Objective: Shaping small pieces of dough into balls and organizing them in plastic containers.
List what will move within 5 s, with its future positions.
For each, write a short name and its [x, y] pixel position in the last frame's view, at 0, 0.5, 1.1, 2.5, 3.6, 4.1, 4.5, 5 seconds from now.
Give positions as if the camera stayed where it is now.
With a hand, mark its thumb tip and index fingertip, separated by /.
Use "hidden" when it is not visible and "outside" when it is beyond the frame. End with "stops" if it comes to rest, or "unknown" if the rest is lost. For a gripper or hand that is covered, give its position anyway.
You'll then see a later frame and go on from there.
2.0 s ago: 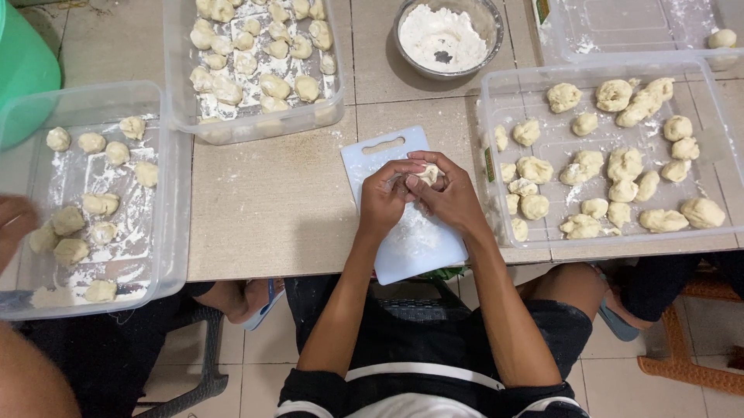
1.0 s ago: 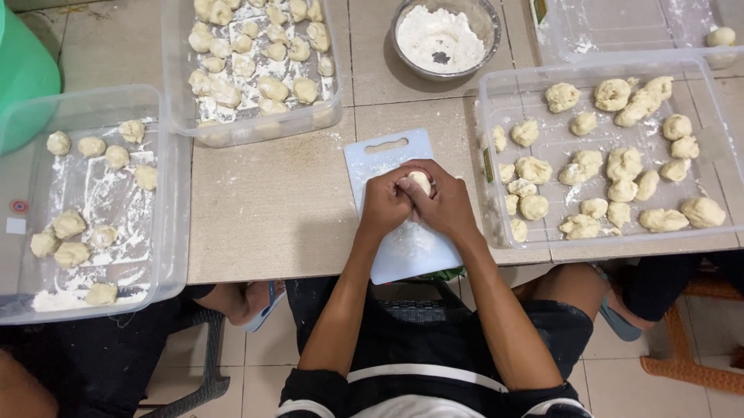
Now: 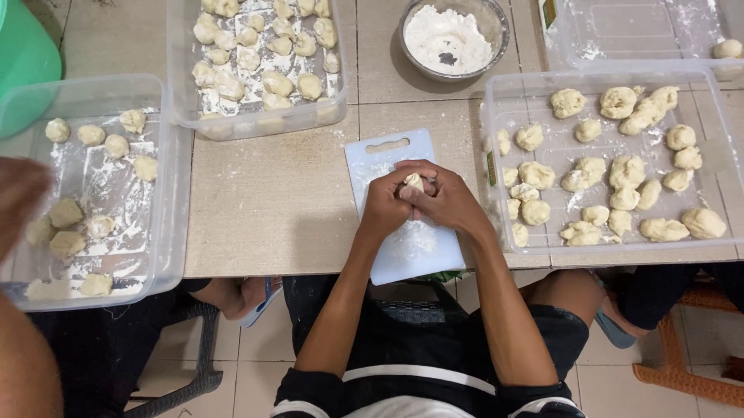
left hand: [419, 191]/[435, 175] [425, 192]/[426, 157] [412, 186]/[435, 159] [400, 163]/[412, 178] [395, 174]/[409, 142] [415, 181]/[413, 160] [412, 174]/[415, 158] [422, 188]/[423, 158]
right hand: [405, 190]/[400, 164] [437, 161]/[426, 198] [402, 184]/[403, 180] [438, 170]/[421, 175] [415, 193]/[409, 178] [408, 203]/[415, 162] [412, 202]/[427, 154] [434, 181]/[417, 174]

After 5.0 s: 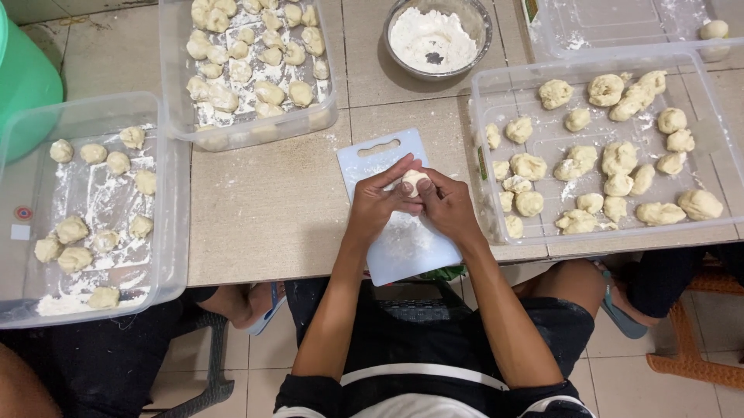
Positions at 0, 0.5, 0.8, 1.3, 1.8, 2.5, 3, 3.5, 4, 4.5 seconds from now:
smooth round dough ball: [415, 182] [415, 183] [413, 184] [410, 180] [410, 180] [407, 188] [392, 189] [395, 192] [404, 201] [415, 212]
left hand: [412, 186]/[411, 157] [402, 173]/[411, 145] [403, 171]/[407, 145] [398, 172]/[407, 163] [409, 180]/[402, 147] [408, 180]/[414, 151] [407, 181]/[404, 147] [401, 165]/[409, 151] [383, 161]/[397, 201] [350, 189]/[391, 152]
right hand: [423, 178]/[407, 172] [407, 194]/[407, 173] [408, 188]/[400, 172] [413, 189]/[414, 159] [407, 191]/[409, 155] [401, 195]/[394, 166] [394, 204]/[389, 182] [393, 216]/[397, 169] [404, 205]/[429, 145] [438, 198]/[415, 148]

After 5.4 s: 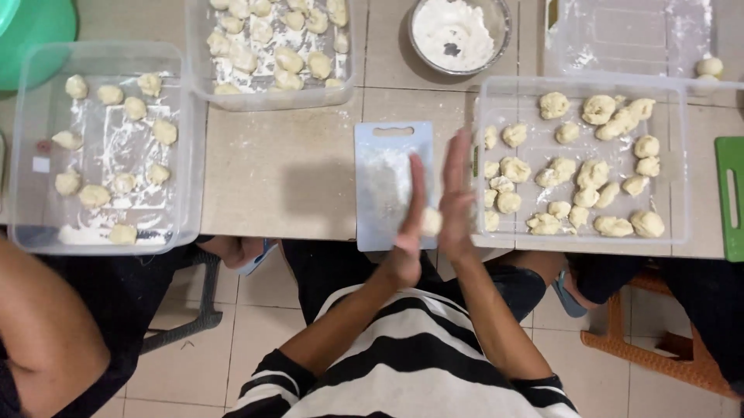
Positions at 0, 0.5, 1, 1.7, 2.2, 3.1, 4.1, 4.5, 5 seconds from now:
smooth round dough ball: [429, 222] [415, 220] [414, 217] [413, 213] [440, 214] [584, 55] outside stops
small lumpy dough piece: [514, 135] [514, 135] [514, 135] [514, 135] [514, 135] [514, 135] [514, 135] [514, 135] [526, 81]
left hand: [391, 248]/[413, 157] [370, 216]/[383, 120] [371, 190]/[372, 111] [372, 200]/[379, 126] [443, 213]/[445, 190] [393, 208]/[397, 198] [391, 195]/[396, 191] stops
right hand: [470, 190]/[464, 129] [443, 231]/[432, 162] [412, 247]/[417, 165] [449, 216]/[432, 155] [474, 191]/[492, 137] [602, 49]/[586, 52] [557, 182]/[552, 155] [516, 156]/[524, 114] [522, 83]/[527, 62]

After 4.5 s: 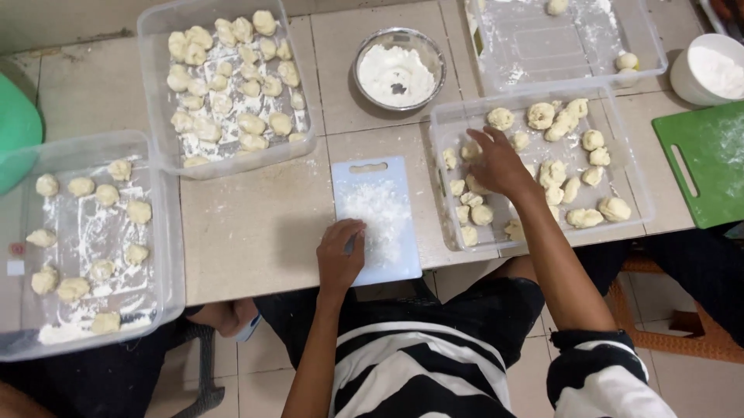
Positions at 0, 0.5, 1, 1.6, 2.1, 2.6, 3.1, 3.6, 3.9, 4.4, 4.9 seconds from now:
small lumpy dough piece: [471, 151] [457, 106] [387, 73] [411, 52] [360, 166] [365, 195] [376, 193] [368, 204] [382, 201] [384, 209] [368, 206]
left hand: [360, 230]/[365, 227] [359, 231]/[363, 227] [357, 235]/[363, 230] [359, 237]/[365, 231] [364, 232]/[344, 200] [361, 195]/[359, 181] [377, 209]/[370, 180] [367, 203]/[375, 196] [375, 213]/[379, 194] [389, 222]/[390, 202] [374, 211]/[359, 208]
right hand: [472, 170]/[468, 133] [456, 107]/[456, 89] [388, 79]/[384, 73] [416, 37]/[409, 41] [366, 159]/[361, 167] [373, 204]/[368, 176] [378, 199]/[377, 191] [377, 202]/[379, 211] [374, 203]/[374, 191] [383, 203]/[365, 192] [365, 219]/[370, 192]

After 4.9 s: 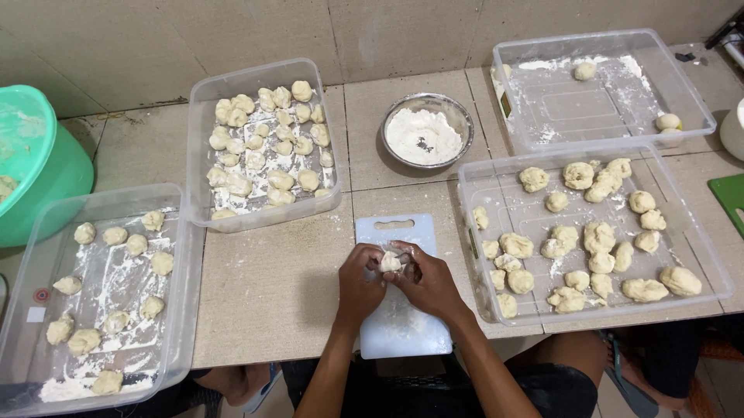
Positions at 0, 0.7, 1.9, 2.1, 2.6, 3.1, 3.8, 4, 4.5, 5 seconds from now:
left hand: [397, 267]/[381, 264] [402, 267]/[392, 265] [407, 277]/[398, 254] [413, 273]/[406, 254] [384, 254]/[387, 270] [394, 261]/[395, 256] [387, 255]/[395, 255] [375, 251]/[387, 261] [382, 256]/[398, 242] [382, 263]/[399, 253]
right hand: [387, 276]/[393, 247] [408, 256]/[406, 269] [411, 256]/[418, 283] [413, 252]/[420, 283] [387, 268]/[402, 262] [408, 258]/[408, 273] [402, 263]/[404, 287] [395, 266]/[401, 288] [402, 252]/[404, 269] [396, 263]/[401, 275]

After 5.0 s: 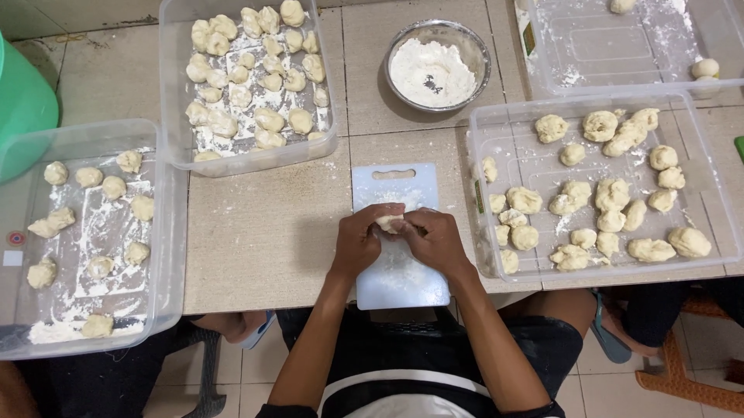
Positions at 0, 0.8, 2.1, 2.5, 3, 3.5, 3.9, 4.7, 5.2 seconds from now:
small lumpy dough piece: [389, 222] [397, 224] [399, 225] [406, 215] [400, 224] [412, 217] [394, 233] [406, 222] [396, 228]
left hand: [382, 221]/[401, 210] [381, 214]/[397, 211] [390, 224]/[411, 209] [408, 230]/[402, 205] [391, 222]/[398, 219] [413, 236]/[411, 208] [388, 221]/[401, 224] [397, 222]/[407, 204] [384, 220]/[399, 213]
right hand: [398, 221]/[401, 233] [414, 210]/[418, 245] [389, 228]/[410, 249] [417, 207]/[417, 246] [396, 224]/[408, 248] [413, 216]/[414, 247] [407, 216]/[404, 246] [402, 216]/[411, 240] [403, 223]/[405, 246]

